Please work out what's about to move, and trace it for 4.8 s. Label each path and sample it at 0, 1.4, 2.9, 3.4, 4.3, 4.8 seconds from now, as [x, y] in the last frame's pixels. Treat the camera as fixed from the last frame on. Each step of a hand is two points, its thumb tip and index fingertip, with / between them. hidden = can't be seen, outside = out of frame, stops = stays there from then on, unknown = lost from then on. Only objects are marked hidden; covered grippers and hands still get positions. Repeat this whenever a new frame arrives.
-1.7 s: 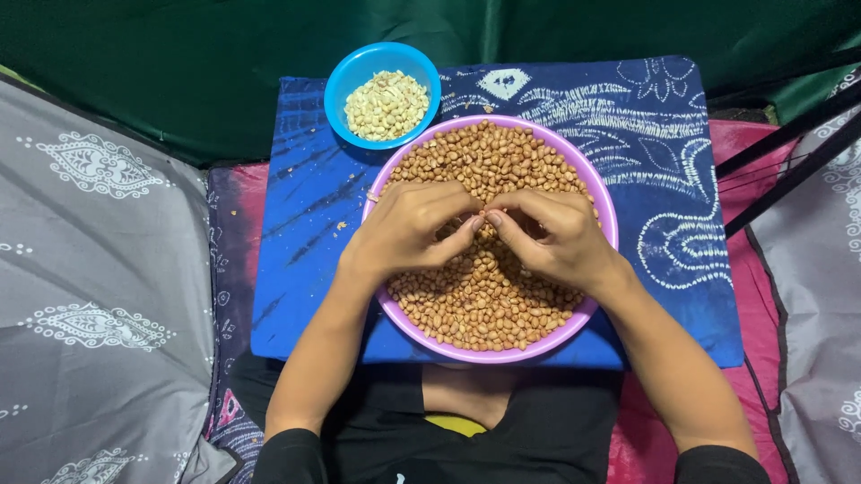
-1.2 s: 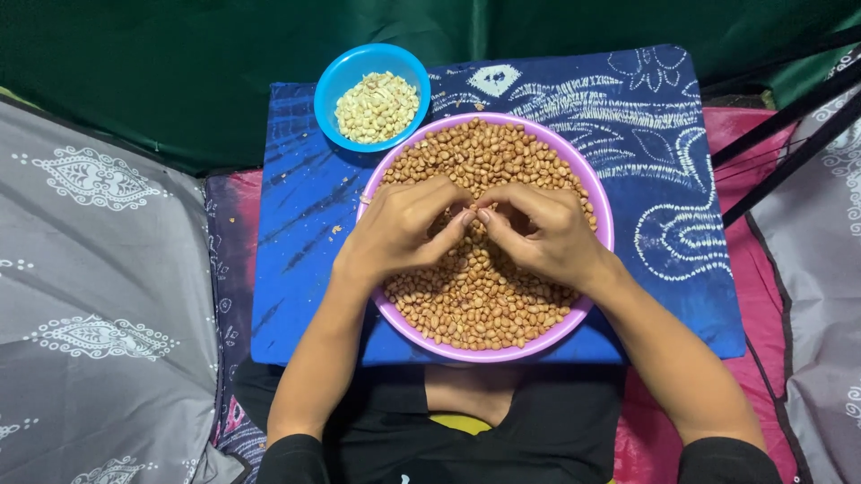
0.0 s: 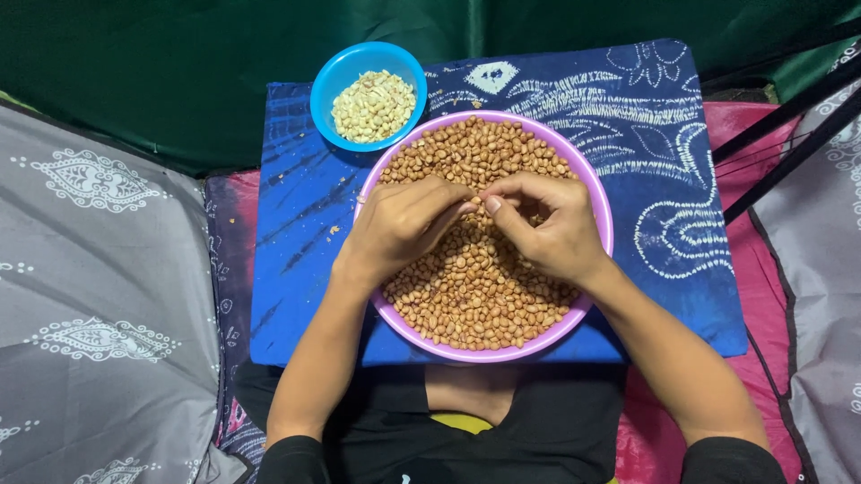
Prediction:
left hand: [461, 198]/[472, 193] [455, 212]/[475, 215] [463, 207]/[473, 197] [458, 198]/[471, 187] [467, 206]/[476, 201] [472, 216]/[467, 218]
right hand: [490, 199]/[484, 200] [485, 211]/[486, 226] [487, 197]/[481, 196] [492, 197]/[482, 202] [488, 198]/[481, 198] [488, 206]/[482, 208]

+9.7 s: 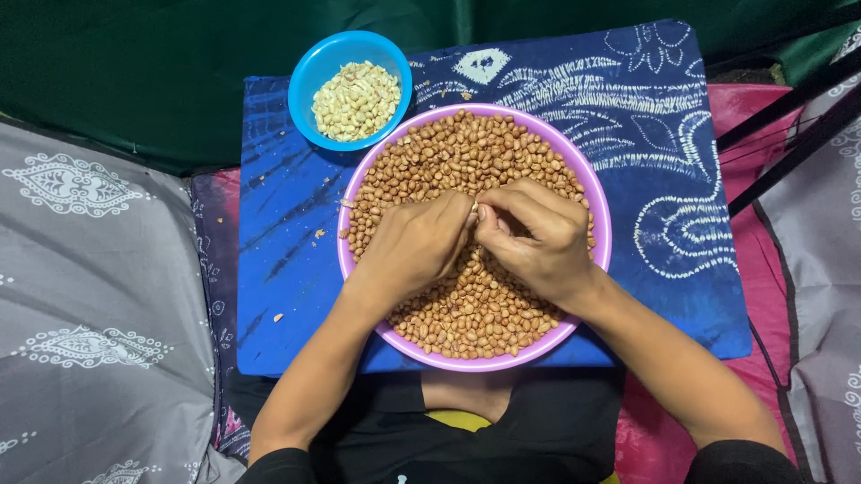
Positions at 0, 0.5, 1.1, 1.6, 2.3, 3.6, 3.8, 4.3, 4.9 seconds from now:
peanut: [475, 207] [471, 206] [468, 210] [476, 215] [458, 207] [466, 208] [463, 206] [428, 211] [398, 176]
left hand: [469, 215]/[460, 220] [460, 216]/[462, 223] [468, 220]/[453, 223] [477, 226]/[459, 222] [450, 213]/[458, 225] [456, 213]/[449, 230] [458, 219]/[446, 228] [420, 223]/[424, 217] [337, 141]/[337, 140]
right hand: [487, 203]/[480, 204] [484, 204]/[477, 204] [486, 209]/[476, 207] [482, 210]/[477, 212] [471, 214]/[467, 205] [485, 219]/[480, 225] [482, 221]/[476, 220] [435, 225]/[443, 222] [349, 137]/[360, 140]

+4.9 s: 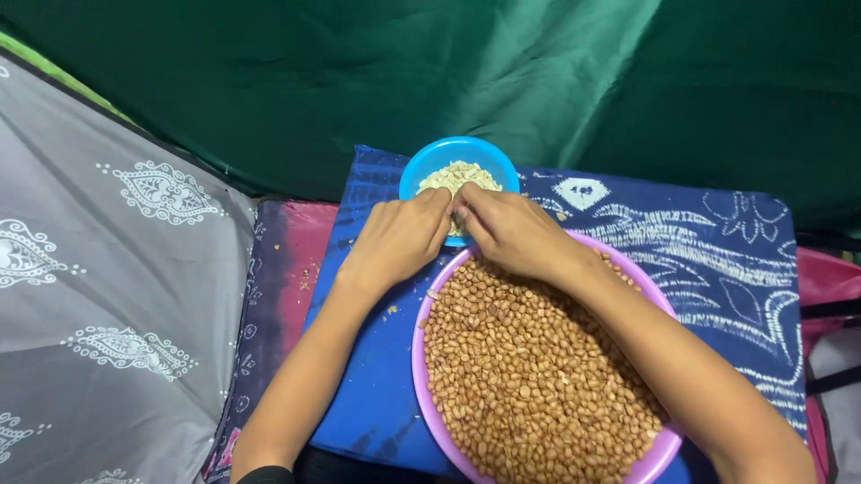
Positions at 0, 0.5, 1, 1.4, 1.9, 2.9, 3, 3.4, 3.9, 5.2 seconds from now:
peanut: [505, 260] [489, 230] [469, 219] [458, 191] hidden hidden hidden hidden hidden hidden
left hand: [446, 210]/[442, 207] [480, 245]/[480, 247] [460, 225]/[457, 231] [445, 200]/[440, 208] [501, 261]/[494, 262] [545, 330]/[540, 322] [552, 331]/[541, 324] [546, 327]/[546, 322] [541, 321]/[549, 310] [539, 329]/[544, 309]
right hand: [463, 212]/[469, 215] [533, 267]/[520, 256] [475, 228]/[464, 214] [471, 195]/[464, 191] [536, 257]/[518, 250] [559, 329]/[552, 328] [564, 326]/[555, 326] [565, 330]/[556, 334] [563, 329]/[554, 330] [557, 328]/[539, 334]

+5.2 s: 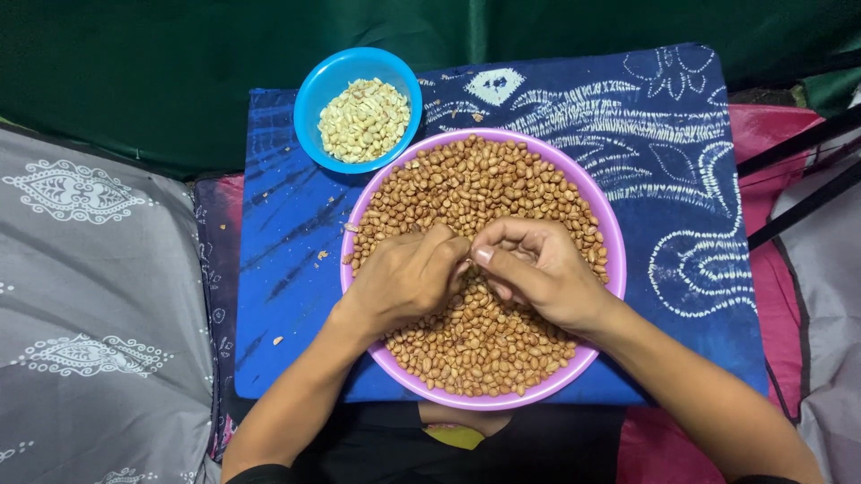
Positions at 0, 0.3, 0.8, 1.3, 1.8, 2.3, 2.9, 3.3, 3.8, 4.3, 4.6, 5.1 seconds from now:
peanut: [471, 255] [485, 231] [475, 252] [474, 251] [476, 252] [484, 262] [433, 246] [347, 184] hidden hidden hidden hidden
left hand: [459, 262]/[467, 238] [462, 289]/[452, 279] [465, 259]/[470, 244] [466, 259]/[471, 253] [466, 257]/[473, 256] [476, 265]/[483, 266] [422, 251]/[426, 247] [332, 192]/[339, 185] [335, 171]/[329, 188] [466, 320]/[394, 234] [455, 290]/[416, 224] [419, 308]/[444, 264]
right hand: [480, 255]/[466, 265] [498, 228]/[480, 242] [484, 249]/[473, 259] [499, 240]/[479, 243] [495, 255]/[480, 247] [493, 256]/[484, 256] [457, 256]/[445, 241] [365, 191]/[365, 191] [400, 160]/[419, 178] [490, 345]/[511, 220] [459, 329]/[477, 217] [501, 302]/[465, 259]

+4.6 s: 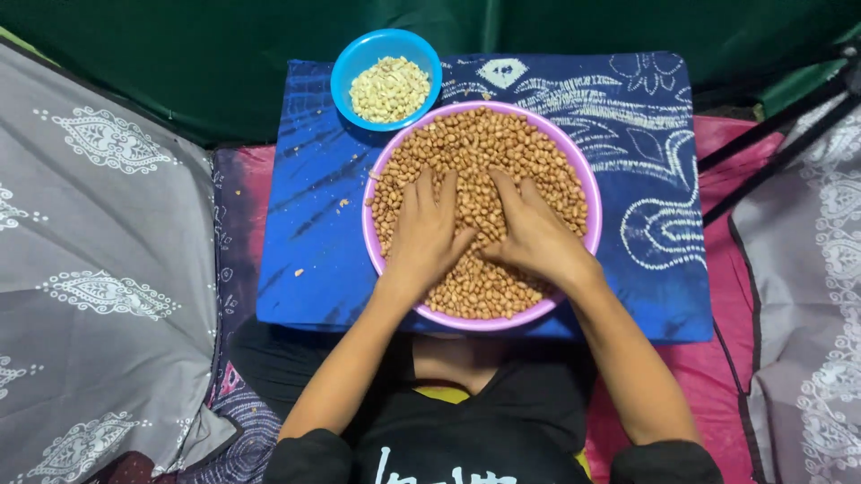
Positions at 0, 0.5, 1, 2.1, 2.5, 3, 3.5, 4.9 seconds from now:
left hand: [474, 230]/[451, 171] [444, 241]/[471, 200] [462, 223]/[476, 212] [456, 219]/[474, 215] [441, 219]/[453, 180] [468, 233]/[473, 218] [462, 229]/[465, 223] [467, 238]/[466, 229]
right hand: [475, 259]/[496, 174] [509, 242]/[484, 204] [494, 216]/[492, 206] [499, 242]/[490, 229] [495, 221]/[486, 210] [492, 225]/[485, 213] [492, 236]/[497, 209] [498, 235]/[486, 225]

